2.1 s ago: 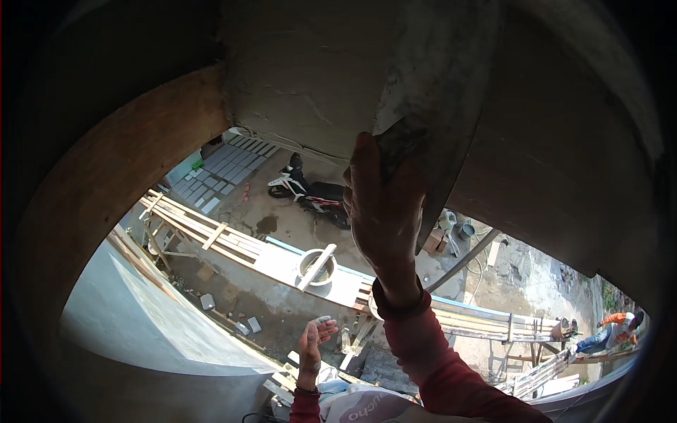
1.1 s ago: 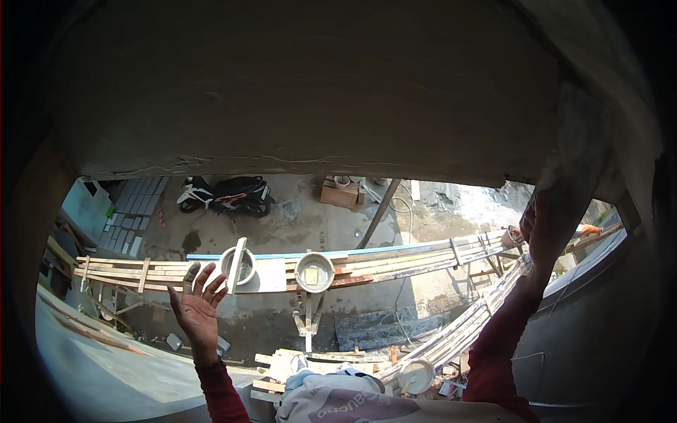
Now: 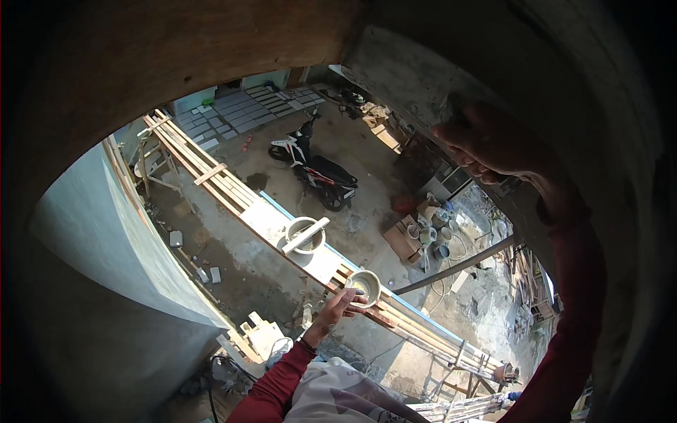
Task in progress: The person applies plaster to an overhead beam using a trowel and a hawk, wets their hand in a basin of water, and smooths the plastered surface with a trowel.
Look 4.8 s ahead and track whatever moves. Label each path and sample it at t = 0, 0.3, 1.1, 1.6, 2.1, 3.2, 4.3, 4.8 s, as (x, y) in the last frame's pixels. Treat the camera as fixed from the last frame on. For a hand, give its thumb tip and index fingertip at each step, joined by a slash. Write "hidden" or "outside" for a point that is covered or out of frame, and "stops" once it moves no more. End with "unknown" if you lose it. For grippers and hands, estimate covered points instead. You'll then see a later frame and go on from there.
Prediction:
rectangular metal plastering trowel: (439, 95) (453, 78) (385, 46) (521, 169) (542, 201) (385, 42) (522, 151) (444, 46)
left hand: (350, 290)/(363, 295) (361, 290)/(373, 296) (328, 296)/(341, 299) (343, 293)/(353, 296) (343, 294)/(353, 299) (300, 288)/(312, 289) (325, 294)/(335, 296) (306, 294)/(318, 295)
right hand: (443, 129)/(466, 147) (467, 104)/(492, 125) (336, 48)/(334, 71) (461, 187)/(463, 194) (479, 212)/(473, 221) (329, 46)/(323, 76) (470, 177)/(467, 206) (400, 66)/(399, 95)

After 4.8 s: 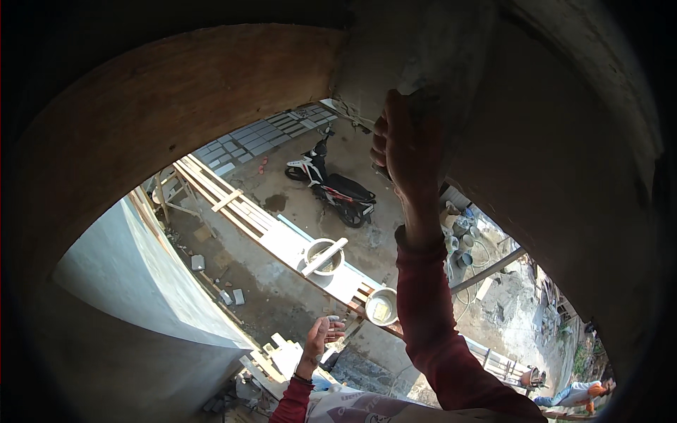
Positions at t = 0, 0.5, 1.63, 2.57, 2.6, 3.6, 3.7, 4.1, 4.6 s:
rectangular metal plastering trowel: (436, 69) (378, 57) (588, 221) (432, 115) (419, 101) (616, 310) (622, 327) (594, 271) (628, 292)
left hand: (323, 320)/(336, 319) (329, 320)/(342, 320) (380, 336)/(388, 340) (380, 330)/(388, 333) (377, 331)/(385, 333) (389, 342)/(393, 346) (386, 343)/(390, 348) (393, 349)/(397, 353) (390, 343)/(394, 348)
right hand: (393, 97)/(394, 128) (326, 74)/(323, 101) (574, 289)/(585, 283) (363, 177)/(370, 158) (352, 154)/(360, 135) (595, 318)/(592, 326) (600, 336)/(604, 333) (587, 310)/(594, 304) (589, 326)/(598, 313)

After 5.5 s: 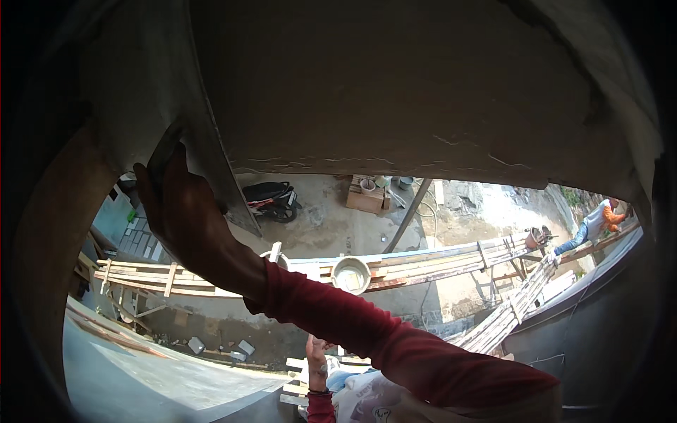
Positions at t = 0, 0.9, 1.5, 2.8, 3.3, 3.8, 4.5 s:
rectangular metal plastering trowel: (175, 106) (604, 234) (554, 255) (480, 222) (149, 62) (197, 47) (137, 119)
left hand: (320, 337)/(325, 328) (365, 328)/(374, 328) (374, 322)/(382, 322) (363, 315)/(373, 314) (296, 336)/(307, 330) (289, 327)/(299, 322) (298, 326)/(309, 321)
right hand: (146, 183)/(174, 142) (579, 256)/(578, 252) (558, 266)/(549, 260) (518, 247)/(496, 257) (109, 55)/(107, 108) (177, 19)/(164, 72) (118, 176)/(135, 199)

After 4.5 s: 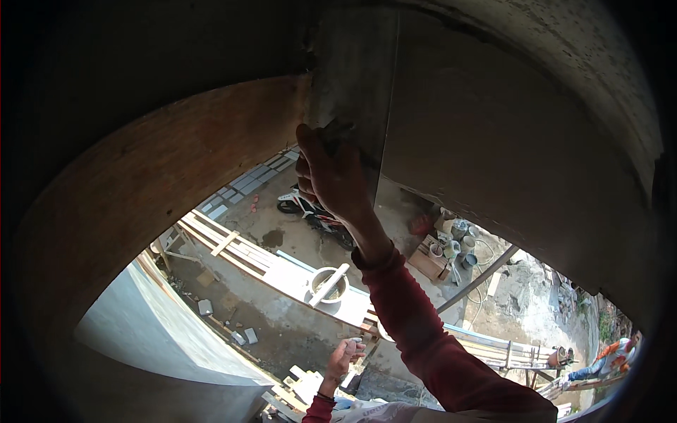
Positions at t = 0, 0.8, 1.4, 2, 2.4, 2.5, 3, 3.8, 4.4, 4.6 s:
rectangular metal plastering trowel: (351, 106) (563, 200) (634, 305) (561, 209) (426, 164) (358, 135) (447, 145) (632, 300) (632, 246) (633, 293)
left hand: (350, 342)/(358, 342) (382, 350)/(386, 351) (401, 366)/(403, 368) (387, 361)/(391, 361) (387, 356)/(390, 356) (383, 358)/(385, 361) (376, 356)/(380, 353) (399, 369)/(401, 372) (406, 370)/(408, 372) (400, 366)/(402, 369)
right hand: (302, 139)/(312, 169) (536, 216)/(530, 254) (603, 310)/(595, 324) (549, 235)/(540, 266) (375, 212)/(376, 236) (324, 167)/(325, 195) (402, 173)/(401, 173) (613, 312)/(609, 324) (624, 269)/(630, 271) (611, 311)/(610, 316)

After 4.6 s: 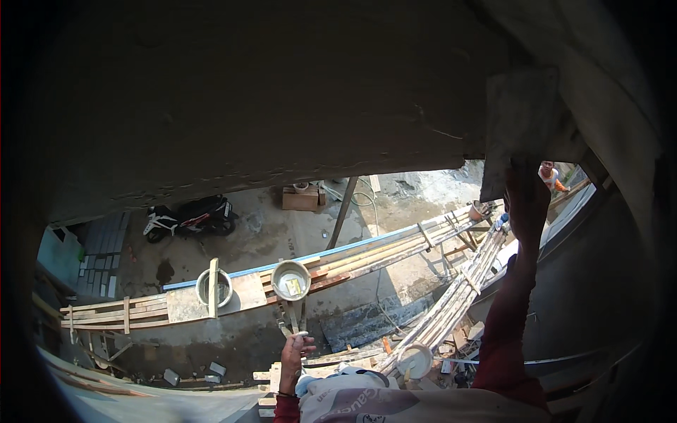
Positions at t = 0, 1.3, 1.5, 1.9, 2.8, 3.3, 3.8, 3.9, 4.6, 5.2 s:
rectangular metal plastering trowel: (520, 137) (480, 146) (410, 97) (436, 149) (500, 161) (434, 110) (281, 122) (258, 109) (471, 137) (480, 147)
left hand: (296, 338)/(304, 335) (307, 336)/(315, 334) (310, 338)/(317, 336) (293, 338)/(301, 339) (300, 337)/(305, 336) (307, 338)/(313, 337) (314, 334)/(317, 332) (313, 335)/(315, 332) (316, 339)/(320, 338) (306, 341)/(309, 339)
right hand: (495, 171)/(499, 175) (475, 188)/(467, 196) (435, 154)/(438, 158) (398, 232)/(400, 226) (468, 187)/(462, 198) (455, 146)/(469, 136) (261, 233)/(290, 215) (228, 219)/(260, 204) (481, 177)/(472, 176) (440, 181)/(447, 177)

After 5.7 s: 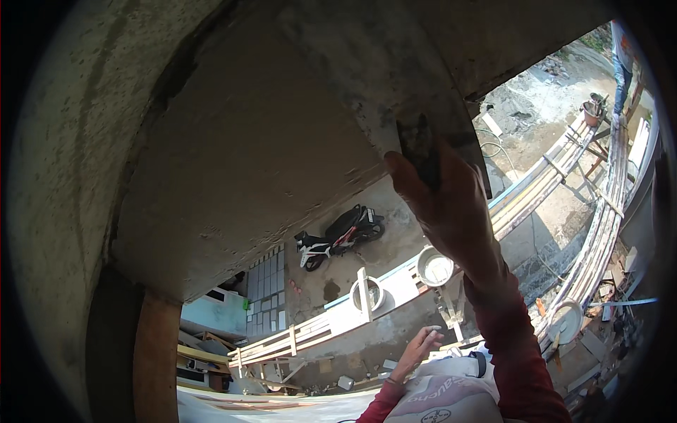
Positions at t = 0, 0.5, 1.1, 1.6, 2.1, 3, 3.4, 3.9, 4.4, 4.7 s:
rectangular metal plastering trowel: (397, 90) (351, 110) (367, 135) (400, 67) (517, 190) (176, 309) (171, 297) (182, 282) (171, 300) (192, 273)
left hand: (435, 333)/(441, 329) (455, 331)/(459, 327) (447, 330)/(451, 327) (448, 329)/(452, 326) (428, 327)/(431, 314) (174, 325)/(184, 319) (164, 307)/(178, 307) (185, 295)/(197, 291) (164, 309)/(177, 309) (193, 289)/(201, 292)
right hand: (397, 164)/(412, 157) (373, 185)/(383, 197) (400, 204)/(423, 203) (402, 142)/(425, 141) (479, 253)/(484, 244) (496, 316)/(497, 316) (521, 346)/(522, 348) (526, 334)/(528, 333) (525, 321)/(524, 322) (526, 338)/(526, 340)

